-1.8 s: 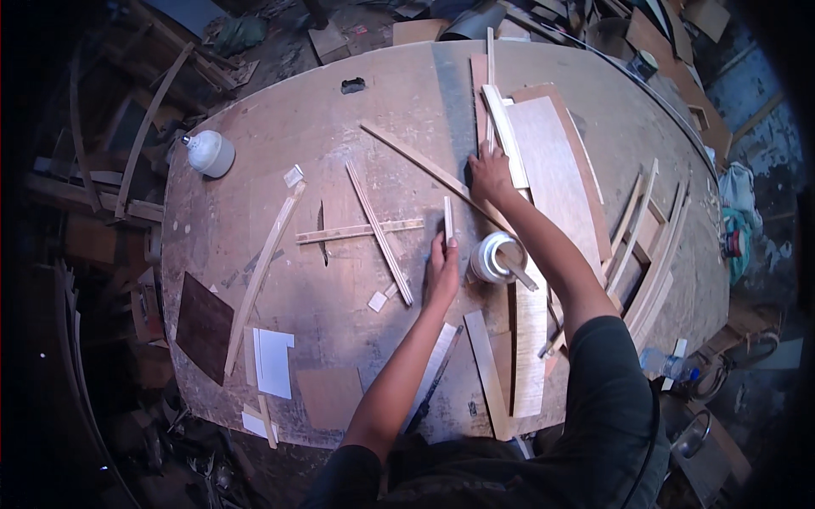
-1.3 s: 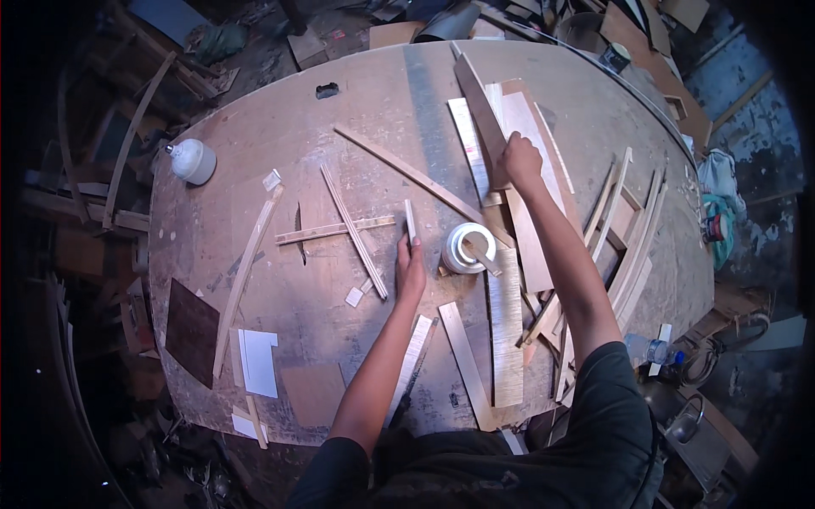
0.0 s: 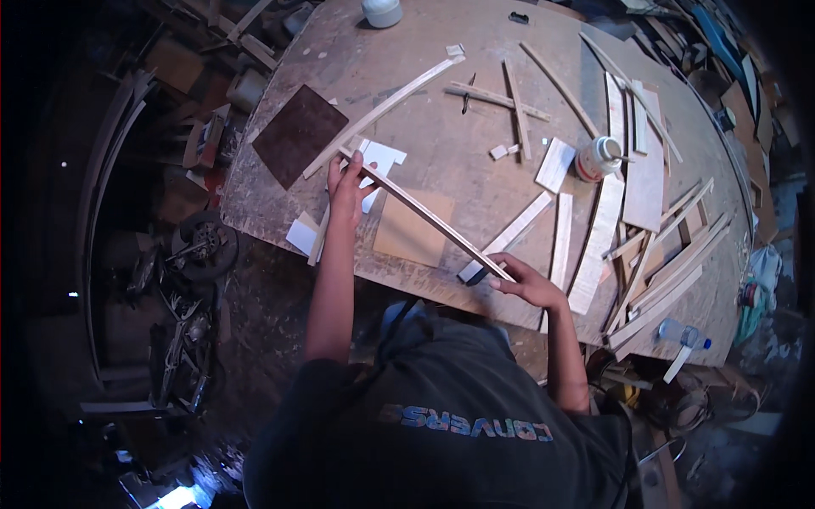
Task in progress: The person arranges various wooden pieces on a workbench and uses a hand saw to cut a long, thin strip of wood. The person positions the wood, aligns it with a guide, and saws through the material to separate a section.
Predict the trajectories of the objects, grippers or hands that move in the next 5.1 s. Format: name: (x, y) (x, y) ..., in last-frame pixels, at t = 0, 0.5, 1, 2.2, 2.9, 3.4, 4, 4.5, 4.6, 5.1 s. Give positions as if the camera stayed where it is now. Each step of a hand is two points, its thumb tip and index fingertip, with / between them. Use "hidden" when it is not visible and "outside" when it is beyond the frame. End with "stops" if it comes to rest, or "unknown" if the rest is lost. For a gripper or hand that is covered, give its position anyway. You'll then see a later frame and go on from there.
long reddish plywood strip: (423, 213) (376, 234) (365, 224) (416, 240) (420, 234) (474, 220) (496, 214) (459, 198) (463, 176) (508, 168)
square plywood board: (414, 225) (414, 225) (414, 225) (414, 225) (414, 225) (418, 227) (401, 211) (416, 222) (420, 229) (432, 226)
left hand: (357, 154)/(350, 150) (315, 189)/(323, 183) (310, 178)/(315, 176) (371, 245)/(365, 239) (355, 221)/(336, 197) (409, 247)/(423, 195) (397, 215)/(385, 208) (392, 211)/(386, 224) (397, 222)/(394, 224) (403, 233)/(402, 215)
right hand: (490, 285)/(484, 261) (434, 282)/(424, 263) (429, 278)/(430, 264) (462, 242)/(472, 234) (471, 257)/(490, 259) (498, 283)/(505, 288) (509, 286)/(513, 289) (509, 253)/(516, 244) (506, 229)/(515, 223) (497, 215)/(509, 211)

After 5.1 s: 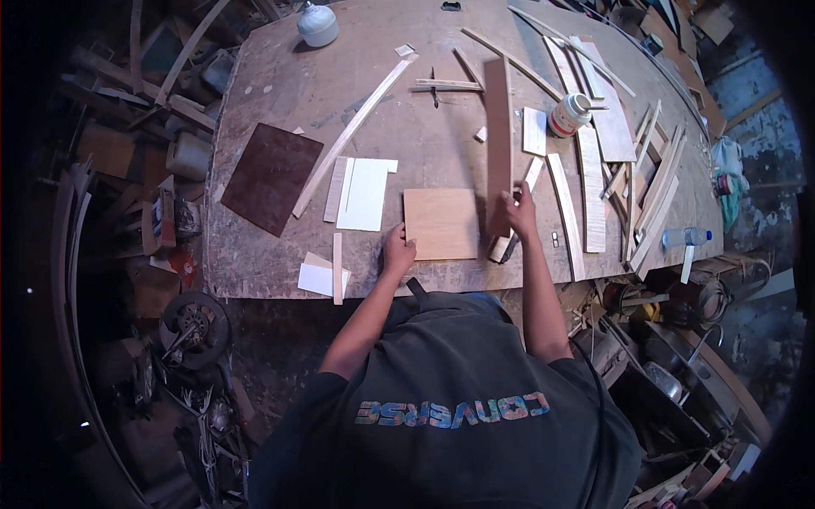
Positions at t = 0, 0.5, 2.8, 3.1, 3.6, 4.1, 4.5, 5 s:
long reddish plywood strip: (498, 146) (537, 166) (474, 220) (473, 220) (487, 219) stops
left hand: (413, 241)/(405, 223) (411, 241)/(406, 224) (406, 222)/(402, 226) stops
right hand: (502, 192)/(511, 185) (526, 210)/(537, 207) (538, 220)/(535, 215) (538, 220)/(534, 214) (470, 229)/(463, 214) stops

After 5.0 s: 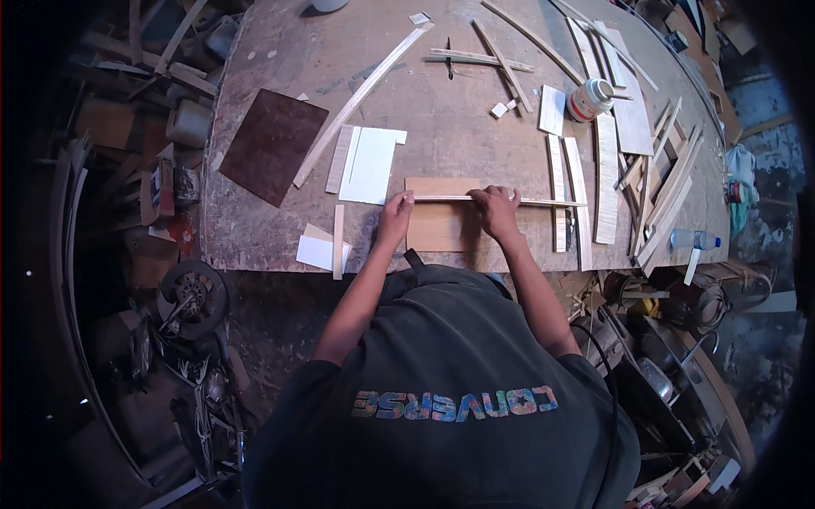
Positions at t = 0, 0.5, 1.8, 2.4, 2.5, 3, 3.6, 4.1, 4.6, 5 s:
small white rectangular panel: (322, 253) (322, 253) (322, 253) (322, 253) (322, 253) (322, 253) (322, 253) (325, 247) (300, 240) (277, 208)
short flat wooden stick: (339, 242) (339, 242) (339, 242) (339, 242) (339, 242) (339, 242) (339, 242) (339, 242) (327, 238) (348, 218)
left hand: (411, 197)/(410, 196) (411, 198)/(408, 198) (407, 194)/(409, 198) (407, 195)/(410, 200) (407, 194)/(410, 201) (405, 194)/(408, 203) (407, 195)/(410, 203) (329, 237)/(300, 238) (312, 233)/(275, 247) (296, 216)/(262, 206)

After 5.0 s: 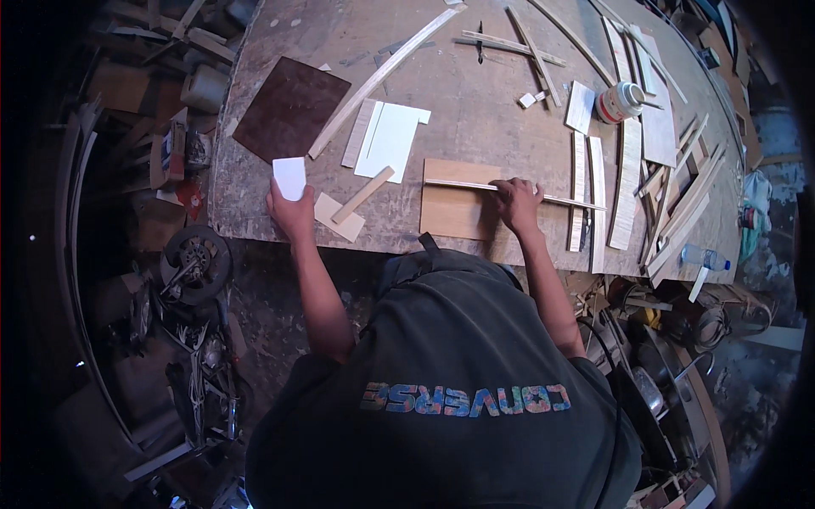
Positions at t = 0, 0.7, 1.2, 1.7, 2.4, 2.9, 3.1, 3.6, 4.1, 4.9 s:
small white rectangular panel: (290, 178) (468, 189) (467, 195) (468, 194) (463, 192) (454, 194) stops
left hand: (308, 188)/(274, 175) (454, 207)/(463, 182) (447, 208)/(465, 184) (448, 206)/(464, 183) (447, 200)/(459, 168) (443, 217)/(434, 178) (445, 215)/(434, 179) (446, 212)/(436, 179) (446, 209)/(438, 173) (418, 185)/(423, 171)
right hand: (495, 195)/(495, 184) (493, 194)/(493, 184) (493, 195)/(492, 185) (493, 198)/(491, 182) (487, 204)/(474, 178) stops

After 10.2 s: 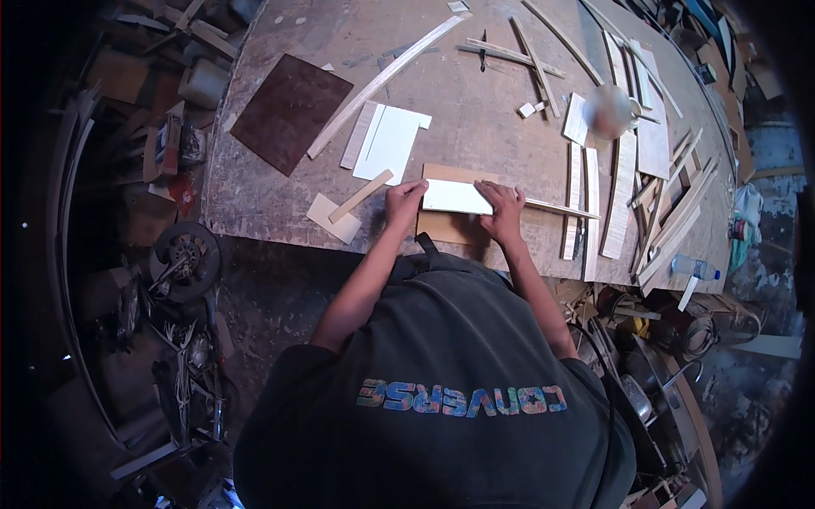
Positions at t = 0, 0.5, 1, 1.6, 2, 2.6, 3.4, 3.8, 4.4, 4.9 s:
long reddish plywood strip: (514, 201) (514, 202) (515, 199) (515, 189) (514, 194) (504, 203) (474, 195) (488, 196) stops
small white rectangular panel: (457, 196) (456, 199) (454, 197) (452, 179) (457, 183) (445, 197) (417, 195) (429, 194) stops
left hand: (425, 183)/(425, 183) (425, 185)/(425, 184) (425, 182)/(424, 178) (431, 168)/(425, 161) (435, 174)/(427, 167) (422, 188)/(414, 183) (393, 187)/(387, 185) (405, 187)/(396, 183) stops
right hand: (483, 214)/(478, 182) (481, 217)/(478, 185) (472, 220)/(480, 181) (474, 181)/(477, 166) (479, 201)/(483, 170) (480, 218)/(483, 184) (492, 189)/(505, 168) (546, 208)/(560, 202) (463, 196)/(466, 198) (463, 195)/(466, 198)

